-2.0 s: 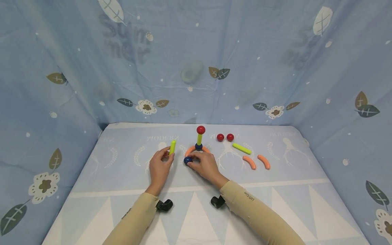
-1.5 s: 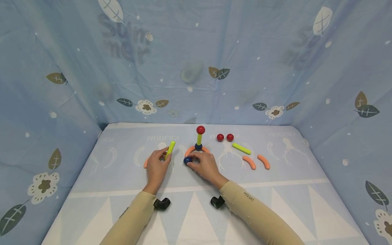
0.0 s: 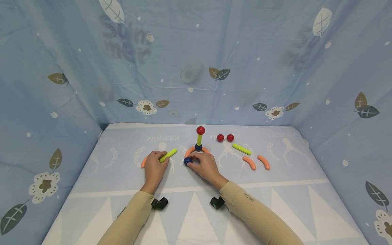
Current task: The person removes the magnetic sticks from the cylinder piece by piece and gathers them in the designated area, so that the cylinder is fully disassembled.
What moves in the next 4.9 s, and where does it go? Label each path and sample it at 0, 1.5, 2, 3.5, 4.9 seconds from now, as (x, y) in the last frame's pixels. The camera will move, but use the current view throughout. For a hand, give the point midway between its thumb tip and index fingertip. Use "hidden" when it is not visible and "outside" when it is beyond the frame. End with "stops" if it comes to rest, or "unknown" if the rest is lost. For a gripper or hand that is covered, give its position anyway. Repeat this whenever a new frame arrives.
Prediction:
red ball: (201, 131) (201, 131) (201, 131) (200, 131) (211, 133)
left hand: (165, 156) (169, 152) (179, 146) (198, 136) (198, 137)
right hand: (185, 162) (192, 158) (201, 147) (198, 131) (209, 133)

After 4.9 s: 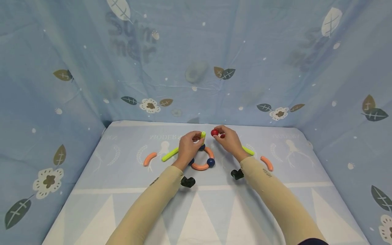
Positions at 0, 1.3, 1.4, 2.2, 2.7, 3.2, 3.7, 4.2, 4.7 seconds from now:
right hand: (212, 133) (213, 136) (213, 136) (213, 136) (213, 139) (207, 143) (202, 146) stops

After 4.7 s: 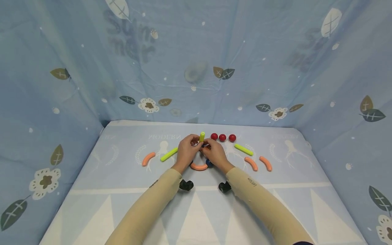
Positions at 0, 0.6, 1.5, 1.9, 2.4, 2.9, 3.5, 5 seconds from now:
lime green straight stick: (202, 138) (201, 137) (199, 136) (196, 133) (193, 134) (186, 135) (173, 138) (165, 144)
left hand: (200, 141) (200, 140) (198, 138) (195, 136) (192, 137) (183, 138) (170, 140) (162, 144)

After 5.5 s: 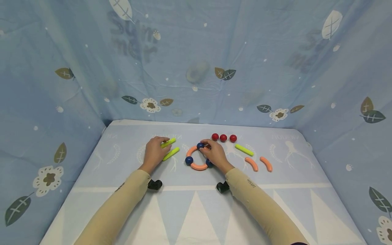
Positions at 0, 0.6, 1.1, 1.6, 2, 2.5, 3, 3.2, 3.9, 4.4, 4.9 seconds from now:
left hand: (168, 143) (176, 146) (184, 152) (192, 161) (198, 165) (202, 167) (202, 167) (202, 167) (202, 169) (201, 168) (196, 163)
right hand: (199, 146) (200, 146) (206, 150) (209, 158) (207, 162) (206, 163) (206, 162) (207, 161) (210, 158) stops

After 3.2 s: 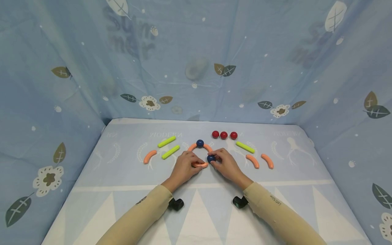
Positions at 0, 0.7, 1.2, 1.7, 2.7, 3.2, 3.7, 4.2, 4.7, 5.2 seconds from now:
orange curved stick: (201, 165) (201, 167) (201, 166) (201, 166) (199, 165) (199, 166) (199, 166) (209, 169) (228, 166) (239, 162)
left hand: (202, 165) (202, 167) (201, 166) (197, 161) (189, 159) stops
right hand: (208, 159) (210, 156) (210, 156) (211, 157) (196, 165) (193, 165) (193, 165) (203, 169) (222, 166) (232, 160)

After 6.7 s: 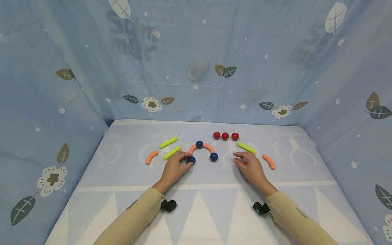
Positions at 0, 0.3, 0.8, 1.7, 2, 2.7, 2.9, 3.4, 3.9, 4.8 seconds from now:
dark blue ball: (214, 157) (214, 157) (214, 157) (212, 160) (211, 162) (210, 162) stops
orange curved stick: (209, 148) (209, 148) (209, 148) (203, 154) (201, 157) (198, 159) stops
dark blue ball: (200, 144) (200, 144) (199, 145) (192, 153) (188, 159) (188, 161) (188, 161) hidden hidden hidden
orange curved stick: (192, 149) (192, 149) (192, 150) (187, 165) (187, 174) (187, 178) stops
dark blue ball: (191, 160) (191, 160) (192, 161) (191, 173) (194, 180) (195, 182) (196, 182) stops
left hand: (191, 160) (191, 159) (190, 155) (190, 151) (193, 154) (195, 158) stops
right hand: (232, 158) (224, 157) (211, 155) (206, 159) (205, 162) stops

